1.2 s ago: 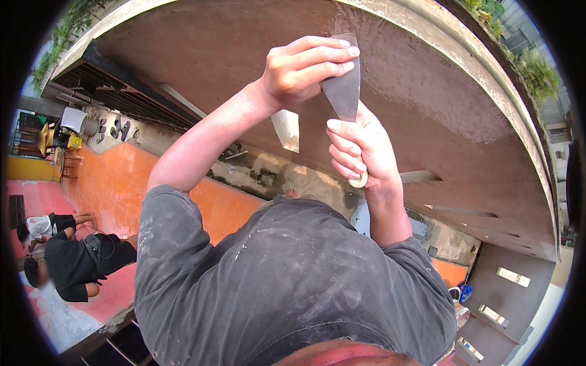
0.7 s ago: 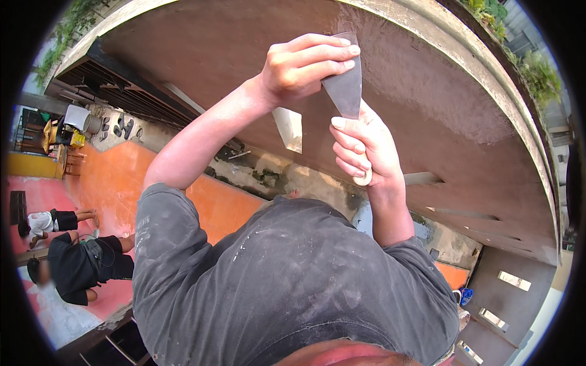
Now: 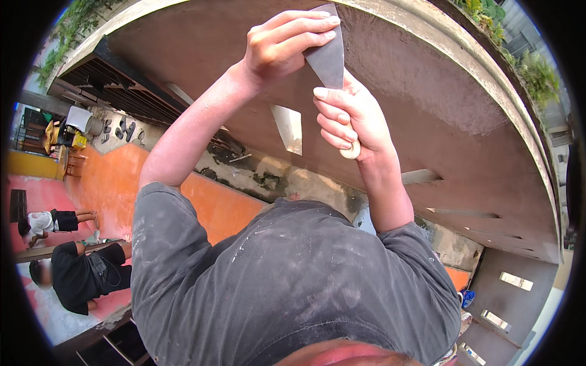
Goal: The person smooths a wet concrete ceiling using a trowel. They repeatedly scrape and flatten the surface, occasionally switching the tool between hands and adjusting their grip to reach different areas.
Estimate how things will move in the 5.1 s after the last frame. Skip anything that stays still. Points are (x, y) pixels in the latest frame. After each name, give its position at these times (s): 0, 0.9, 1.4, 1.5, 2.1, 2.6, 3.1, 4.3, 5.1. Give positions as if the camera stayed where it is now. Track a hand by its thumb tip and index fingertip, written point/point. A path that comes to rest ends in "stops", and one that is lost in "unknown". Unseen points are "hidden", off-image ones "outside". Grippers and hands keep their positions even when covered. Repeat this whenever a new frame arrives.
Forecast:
metal scraper with cream handle: (331, 73) (310, 69) (336, 57) (344, 79) (332, 95) (376, 105) (288, 80) (298, 143) (259, 110)
left hand: (318, 32)/(326, 31) (307, 163)/(315, 160) (269, 166)/(275, 163) (263, 167)/(269, 165) (211, 166)/(214, 164) (224, 161)/(228, 160) (244, 156)/(251, 154) (309, 125)/(320, 134) (265, 87)/(281, 93)
right hand: (318, 89)/(309, 66) (305, 94)/(298, 57) (328, 82)/(326, 60) (334, 93)/(334, 70) (310, 105)/(328, 80) (373, 125)/(370, 88) (297, 100)/(284, 61) (301, 156)/(298, 161) (383, 144)/(426, 136)

